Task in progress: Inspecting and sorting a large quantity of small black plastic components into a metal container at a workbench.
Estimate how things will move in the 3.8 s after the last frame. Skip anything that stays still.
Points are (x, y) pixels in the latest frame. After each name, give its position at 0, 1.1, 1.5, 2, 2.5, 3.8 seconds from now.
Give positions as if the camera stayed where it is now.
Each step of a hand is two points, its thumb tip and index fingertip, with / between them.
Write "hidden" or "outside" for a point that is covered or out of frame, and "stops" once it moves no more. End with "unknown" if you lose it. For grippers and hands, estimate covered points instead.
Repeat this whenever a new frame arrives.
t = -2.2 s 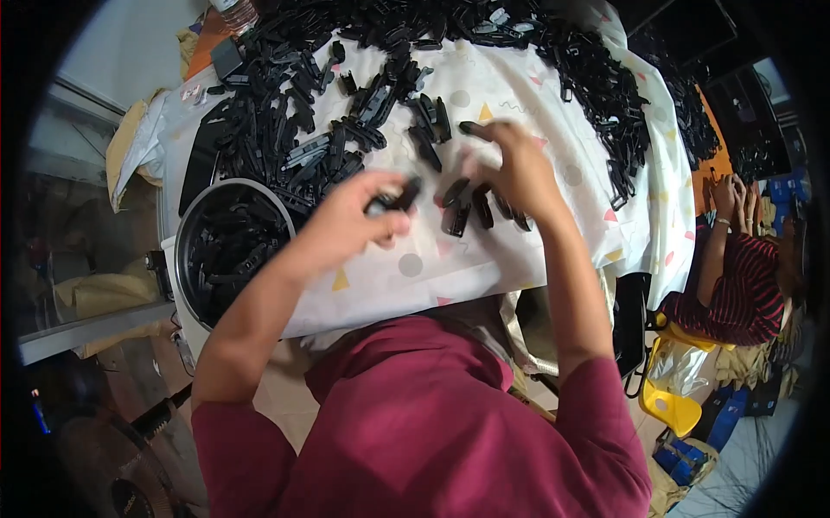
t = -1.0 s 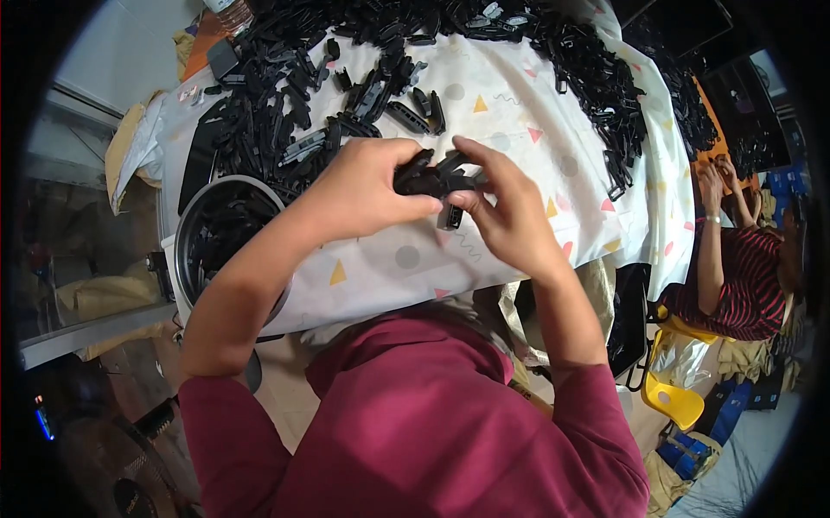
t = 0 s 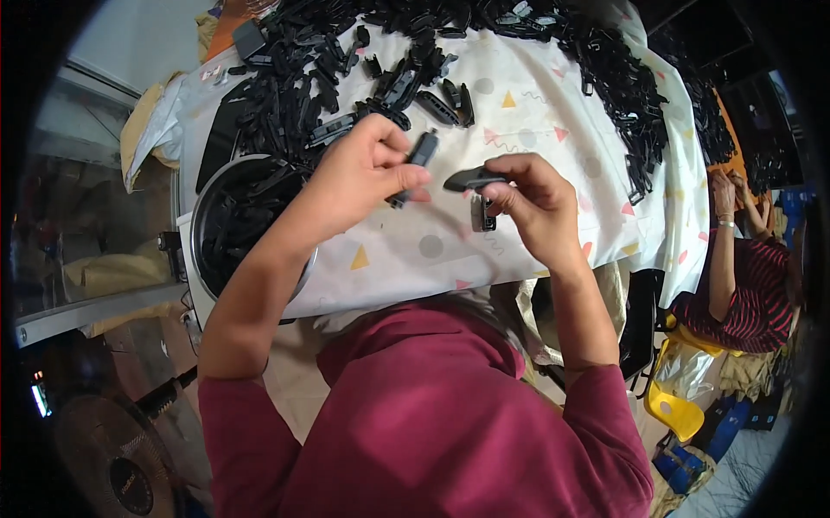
long black plastic part: hidden (402, 152) (422, 149) (447, 145) (476, 207) hidden
left hand: (423, 172)/(411, 156) (253, 235)/(235, 204) (411, 145)/(399, 139) (439, 155)/(427, 145) (467, 185)/(475, 181) (383, 191)/(383, 179)
right hand: (487, 188)/(482, 167) (513, 200)/(519, 185) (520, 184)/(514, 169) (522, 180)/(511, 169) (521, 204)/(512, 179) (532, 77)/(536, 63)

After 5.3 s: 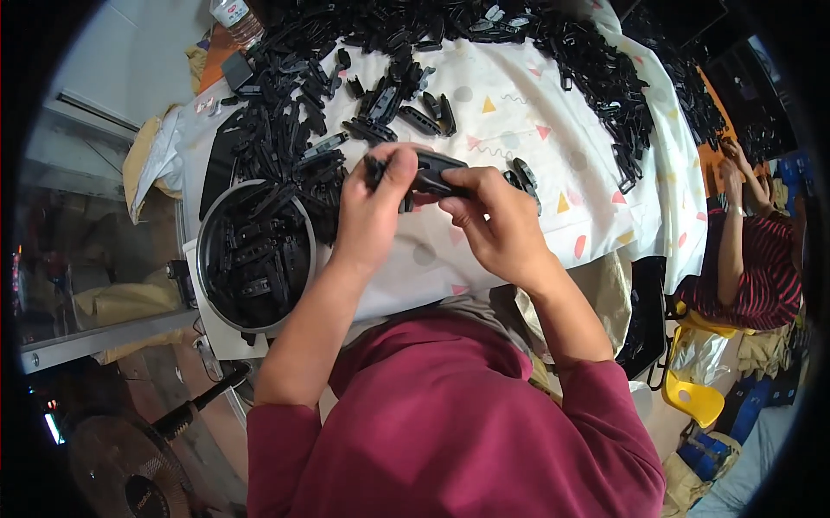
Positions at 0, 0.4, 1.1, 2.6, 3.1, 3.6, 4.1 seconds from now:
short black plastic part: (437, 172) (428, 201) hidden hidden hidden hidden hidden
long black plastic part: hidden hidden (375, 193) (375, 193) (407, 166) (451, 184) (450, 207)
short black plastic part: hidden hidden hidden hidden (528, 203) (459, 209) (467, 215)
left hand: (403, 150)/(420, 156) (441, 221)/(426, 180) (422, 131)/(420, 126) (255, 251)/(222, 225) (386, 182)/(385, 176) (445, 180)/(457, 181) (448, 209)/(456, 193)
right hand: (448, 202)/(451, 185) (452, 197)/(466, 160) (512, 192)/(518, 178) (540, 203)/(540, 188) (528, 216)/(537, 199) (459, 225)/(465, 187) (475, 220)/(487, 213)

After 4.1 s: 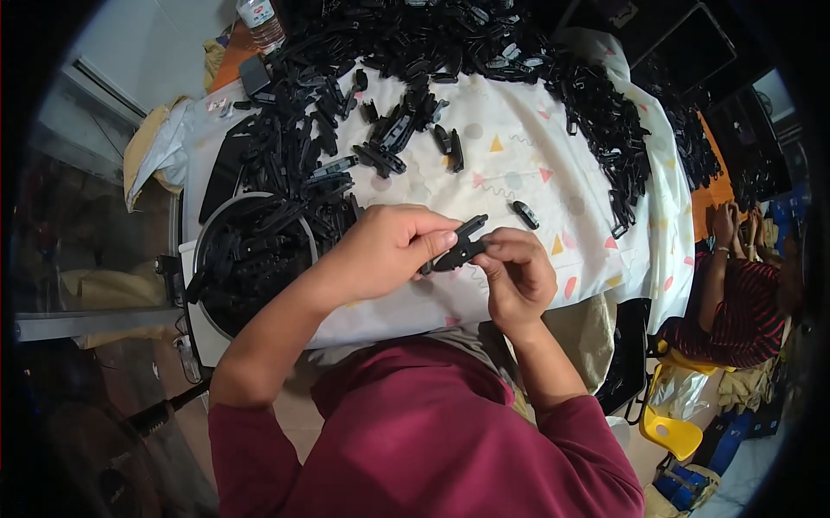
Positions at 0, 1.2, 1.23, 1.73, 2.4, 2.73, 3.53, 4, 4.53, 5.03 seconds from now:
round metal bowl: (253, 263) (253, 263) (253, 263) (253, 263) (253, 263) (253, 263) (250, 215) (425, 201) (610, 345) (636, 330)
short black plastic part: (524, 214) (490, 211) (478, 214) (449, 211) (368, 276) hidden hidden hidden hidden hidden
long black plastic part: (375, 159) (423, 156) (415, 160) (415, 214) (292, 289) hidden hidden hidden hidden hidden
left hand: (453, 245)/(460, 229) (405, 176)/(397, 168) (415, 180)/(403, 174) (435, 220)/(434, 188) (347, 286)/(335, 238) (229, 263)/(201, 243) (368, 332)/(362, 310) (304, 283)/(310, 271) (540, 341)/(540, 328) (341, 270)/(327, 254)
right hand: (476, 257)/(489, 251) (485, 224)/(483, 209) (477, 229)/(474, 208) (458, 229)/(455, 205) (393, 299)/(391, 242) (340, 255)/(338, 243) (329, 208)/(325, 177) (521, 239)/(523, 196) (631, 384)/(646, 363) (655, 373)/(670, 356)

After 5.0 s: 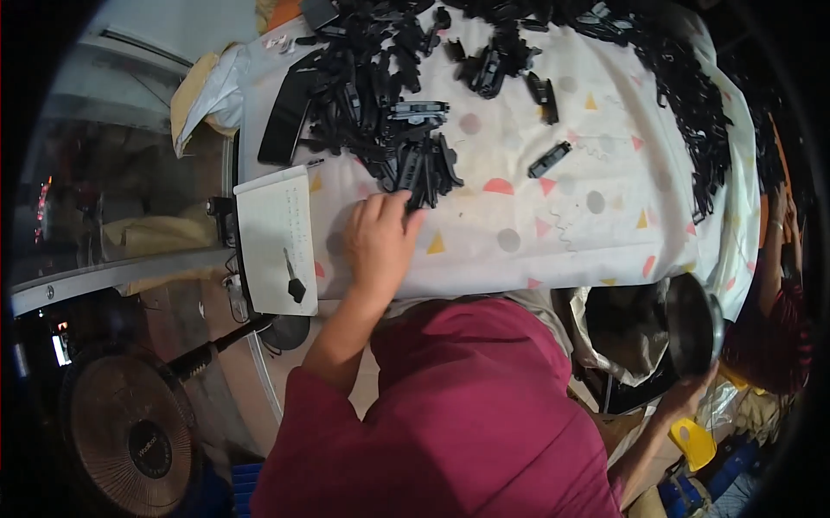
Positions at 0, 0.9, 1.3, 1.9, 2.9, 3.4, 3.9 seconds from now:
round metal bowl: (694, 326) (648, 235) (643, 238) (629, 171) stops
long black plastic part: (549, 159) (549, 159) (549, 159) (571, 164) (550, 184) stops
short black plastic part: hidden hidden hidden hidden (475, 42) (491, 18) hidden
left hand: (420, 215)/(407, 197) (452, 71)/(437, 57) (528, 62)/(542, 53) (549, 144)/(552, 130) (448, 31)/(434, 19) (458, 28)/(459, 20) (482, 82)/(477, 69)
right hand: (700, 376)/(718, 363) (668, 290)/(677, 273) (665, 293)/(673, 274) (576, 173)/(576, 140) (487, 38)/(490, 42) (508, 19)/(507, 25) (541, 10)/(547, 11)

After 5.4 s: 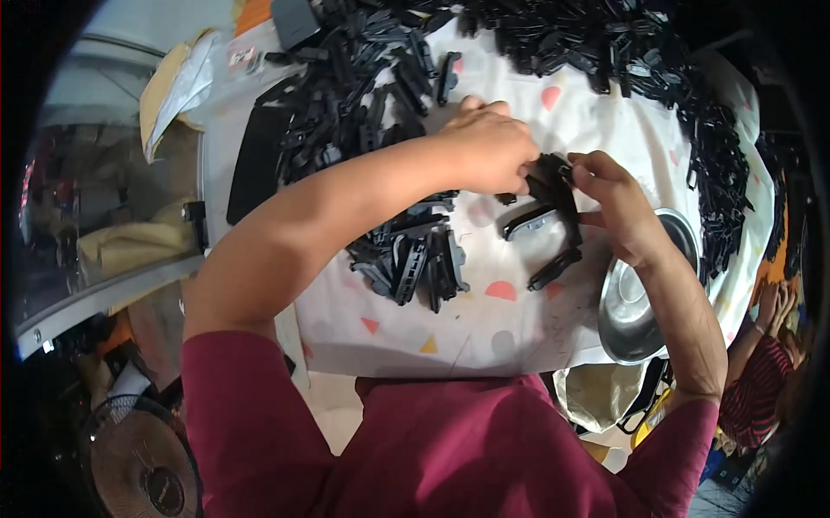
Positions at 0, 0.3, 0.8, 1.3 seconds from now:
left hand: (515, 191)/(514, 169) (522, 192)/(523, 175) (372, 0)/outside (392, 115)/(370, 71)
right hand: (574, 166)/(562, 165) (592, 163)/(574, 169) (505, 203)/(497, 193) (432, 89)/(431, 73)

